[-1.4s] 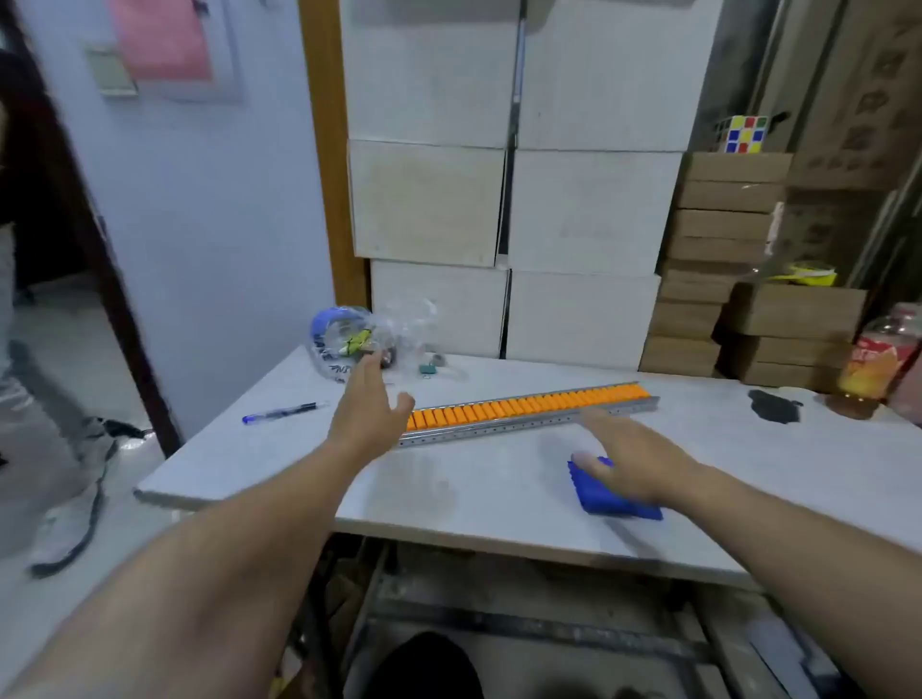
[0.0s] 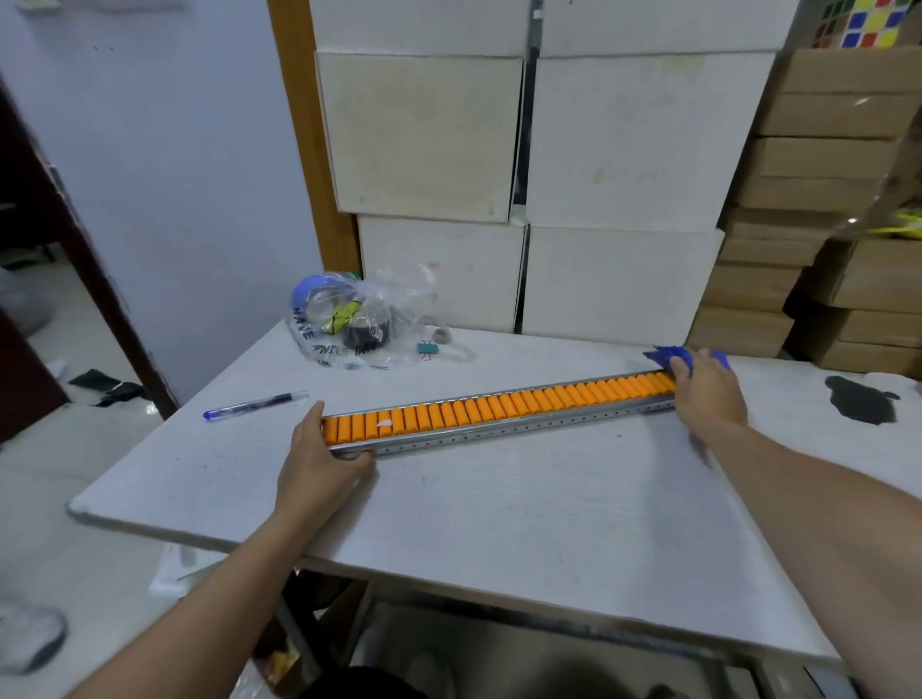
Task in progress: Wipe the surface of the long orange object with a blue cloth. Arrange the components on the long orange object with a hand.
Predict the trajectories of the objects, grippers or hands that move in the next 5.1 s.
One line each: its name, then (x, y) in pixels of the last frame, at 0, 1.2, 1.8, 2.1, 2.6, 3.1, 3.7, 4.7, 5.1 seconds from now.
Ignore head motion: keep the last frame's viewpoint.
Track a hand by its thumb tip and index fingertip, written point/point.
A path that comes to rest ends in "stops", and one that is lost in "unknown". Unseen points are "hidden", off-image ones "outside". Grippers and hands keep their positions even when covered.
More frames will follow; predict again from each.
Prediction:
blue cloth: (686, 359) (418, 399) (263, 429) (337, 434) (445, 424) (693, 333) (599, 379) (407, 390) (453, 510)
left hand: (374, 453)/(320, 401) (348, 454)/(310, 407) (225, 433)/(224, 420) (232, 436)/(241, 420) (325, 453)/(303, 419) (362, 456)/(317, 409) (353, 460)/(320, 409) (353, 459)/(286, 395) (353, 459)/(298, 401)
right hand: (683, 355)/(689, 370) (406, 394)/(417, 406) (301, 407)/(297, 447) (392, 408)/(350, 411) (473, 399)/(455, 402) (700, 342)/(688, 345) (584, 387)/(581, 391) (440, 394)/(421, 407) (455, 571)/(451, 490)

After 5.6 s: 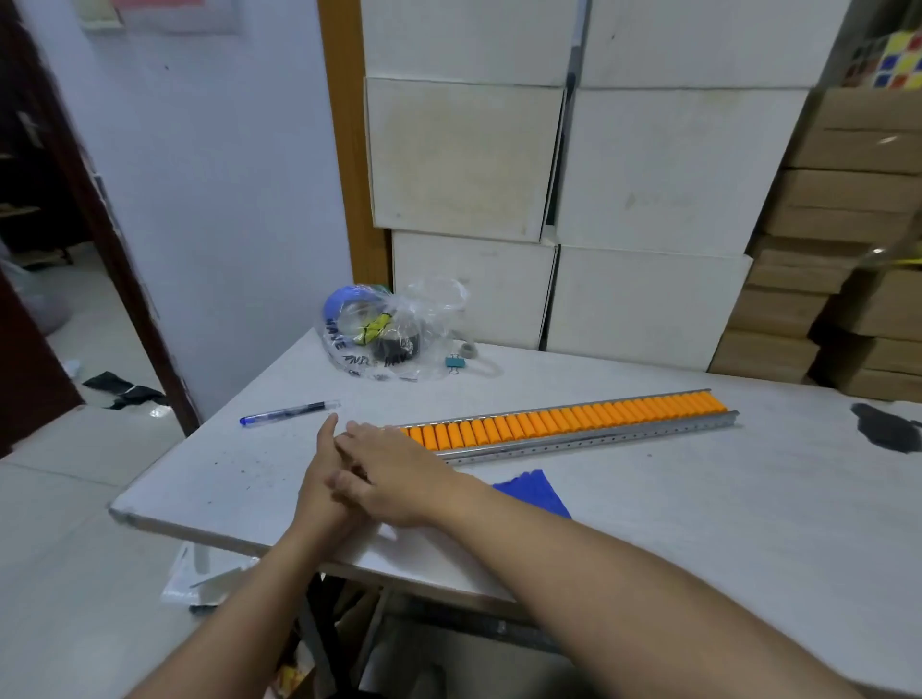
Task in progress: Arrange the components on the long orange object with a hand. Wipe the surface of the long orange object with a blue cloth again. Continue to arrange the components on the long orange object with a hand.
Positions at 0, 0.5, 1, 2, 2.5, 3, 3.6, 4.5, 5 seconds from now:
blue cloth: (530, 497) (530, 497) (530, 497) (530, 497) (520, 498) (368, 435) (568, 409) (551, 445) (528, 532)
left hand: (395, 469)/(340, 413) (379, 475)/(337, 412) (380, 473)/(341, 415) (379, 475)/(345, 418) (382, 475)/(349, 419) (377, 475)/(356, 430) (380, 472)/(347, 422) (381, 472)/(348, 420) (390, 466)/(348, 424)
right hand: (331, 472)/(348, 454) (436, 451)/(446, 449) (547, 436)/(542, 407) (593, 429)/(598, 410) (508, 496)/(515, 508) (366, 452)/(357, 428) (573, 419)/(567, 415) (566, 456)/(550, 451) (354, 463)/(359, 443)

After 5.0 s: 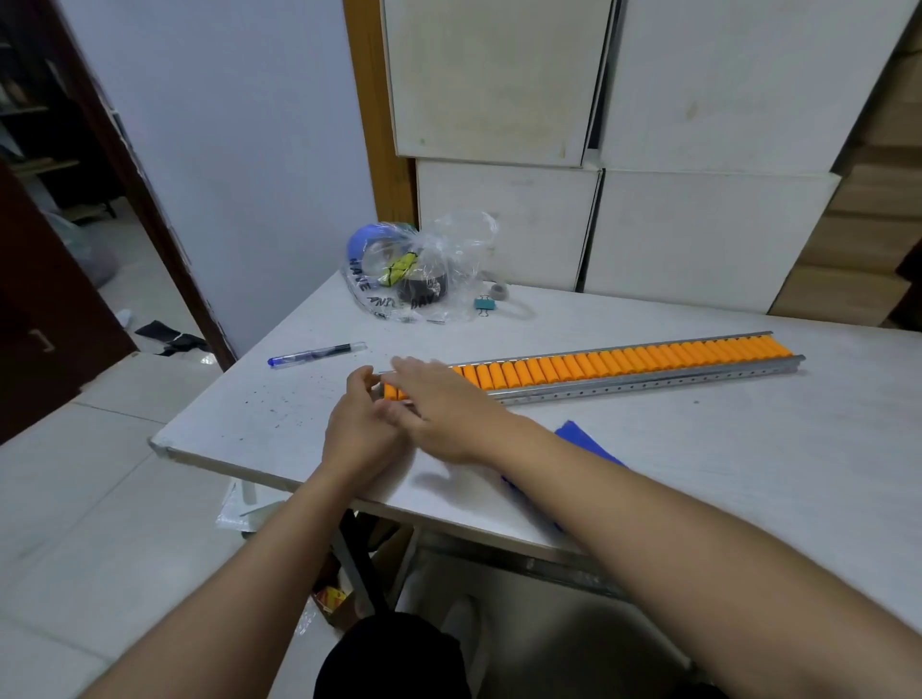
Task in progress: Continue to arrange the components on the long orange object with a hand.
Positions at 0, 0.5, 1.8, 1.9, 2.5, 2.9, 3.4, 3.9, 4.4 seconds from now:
left hand: (415, 408)/(372, 365) (407, 416)/(373, 366) (409, 417)/(377, 356) (408, 419)/(386, 368) (413, 422)/(392, 371) (412, 420)/(395, 372) (414, 419)/(393, 370) (412, 423)/(394, 371) (516, 404)/(496, 343)
right hand: (377, 404)/(383, 385) (489, 384)/(488, 373) (527, 371)/(524, 343) (464, 391)/(462, 357) (405, 420)/(407, 373) (470, 402)/(489, 355) (395, 415)/(397, 373) (486, 395)/(489, 353) (513, 402)/(498, 363)

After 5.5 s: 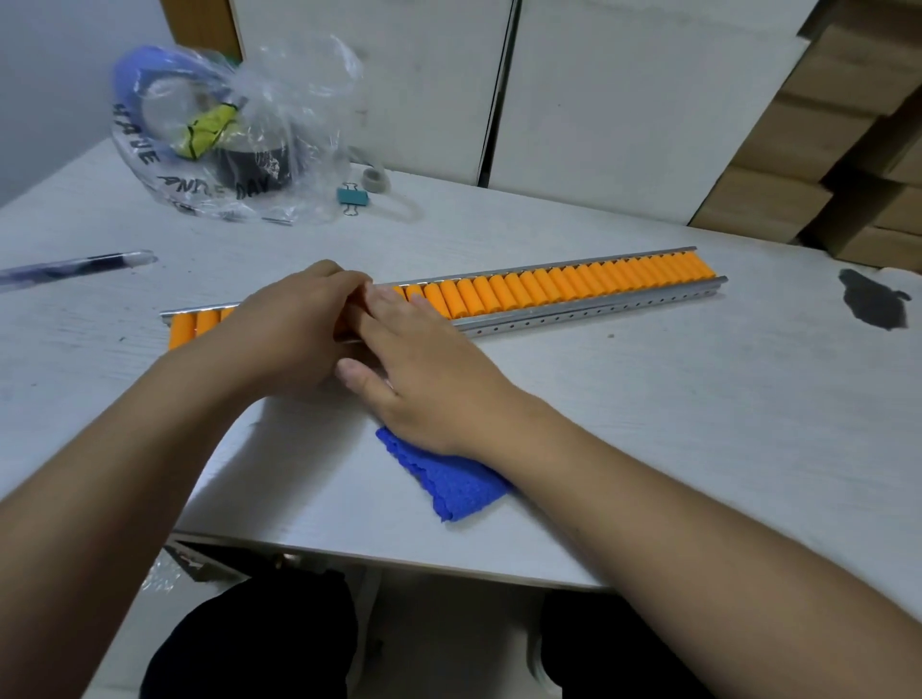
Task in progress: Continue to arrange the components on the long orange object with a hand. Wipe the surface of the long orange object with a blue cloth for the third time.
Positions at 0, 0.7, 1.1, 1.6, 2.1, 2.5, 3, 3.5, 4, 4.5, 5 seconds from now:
blue cloth: (447, 470) (447, 470) (447, 470) (447, 470) (447, 470) (447, 470) (447, 470) (456, 422) (228, 228) (290, 309) (603, 259)
left hand: (373, 351)/(379, 297) (352, 364)/(350, 282) (521, 336)/(499, 247) (525, 329)/(515, 268) (527, 331)/(514, 270) (525, 331)/(511, 268) (532, 326)/(518, 266) (310, 364)/(265, 265) (203, 380)/(54, 265) (193, 379)/(76, 282) (196, 378)/(94, 285)
right hand: (345, 363)/(346, 305) (509, 327)/(518, 268) (504, 317)/(506, 262) (632, 293)/(625, 261) (600, 298)/(599, 253) (607, 299)/(607, 260) (587, 350)/(576, 321) (484, 463)/(462, 437) (229, 245)/(221, 238) (285, 338)/(272, 321) (608, 281)/(600, 277)

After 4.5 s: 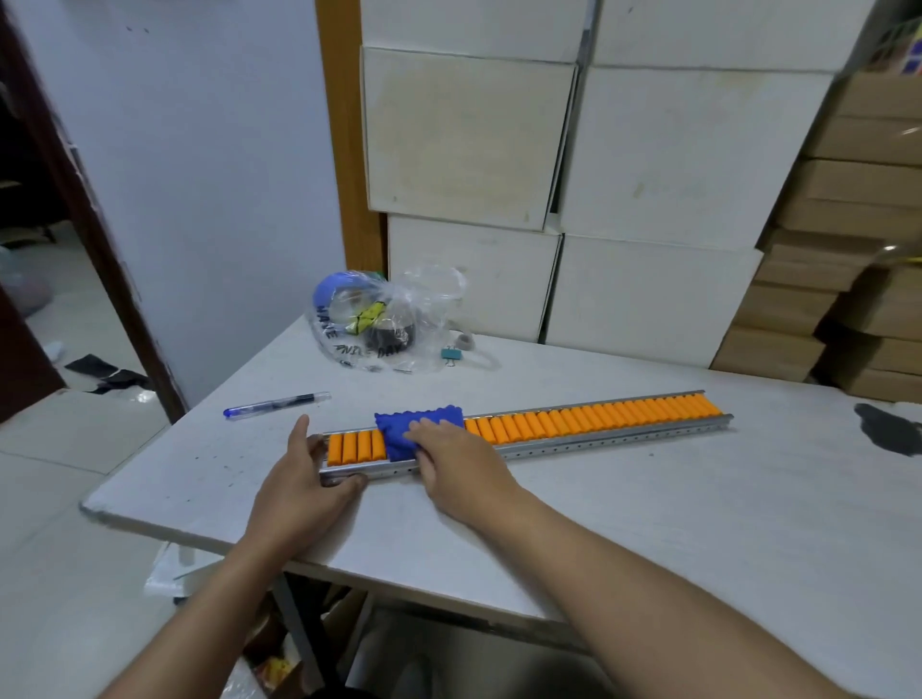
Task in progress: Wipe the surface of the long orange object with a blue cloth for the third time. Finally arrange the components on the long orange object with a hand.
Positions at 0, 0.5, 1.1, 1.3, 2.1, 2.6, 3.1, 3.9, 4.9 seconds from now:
blue cloth: (419, 431) (640, 397) (518, 348) (333, 438) (584, 407) (695, 396) (703, 395) (511, 415) (559, 486)
left hand: (362, 476)/(305, 412) (366, 474)/(315, 414) (368, 476)/(328, 424) (357, 482)/(347, 458) (365, 476)/(326, 425) stops
right hand: (424, 449)/(413, 438) (644, 413)/(638, 410) (536, 362)/(521, 347) (368, 438)/(354, 426) (594, 428)/(583, 413) (699, 410)/(693, 422) (703, 408)/(696, 421) (526, 439)/(504, 418) (292, 489)/(311, 430)

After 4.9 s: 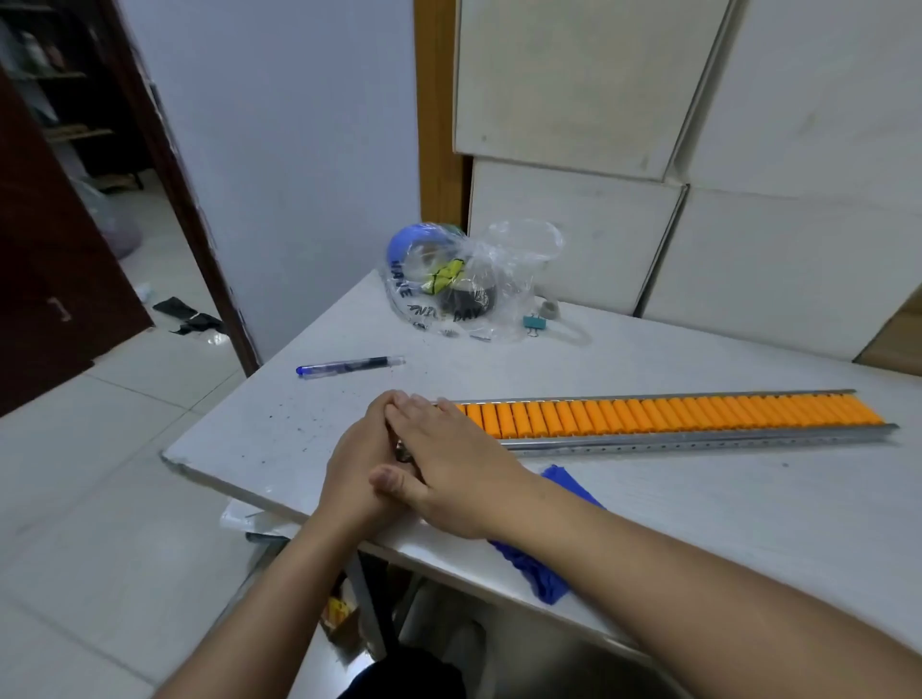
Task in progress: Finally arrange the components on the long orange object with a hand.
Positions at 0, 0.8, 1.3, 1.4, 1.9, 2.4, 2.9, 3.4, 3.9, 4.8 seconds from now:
right hand: (371, 470)/(387, 401) (434, 464)/(436, 403) (529, 447)/(523, 395) (552, 443)/(543, 396) (697, 421)/(691, 390) (825, 396)/(829, 422) (562, 382)/(564, 345) (387, 462)/(393, 412) (476, 448)/(465, 403) (823, 408)/(849, 417)

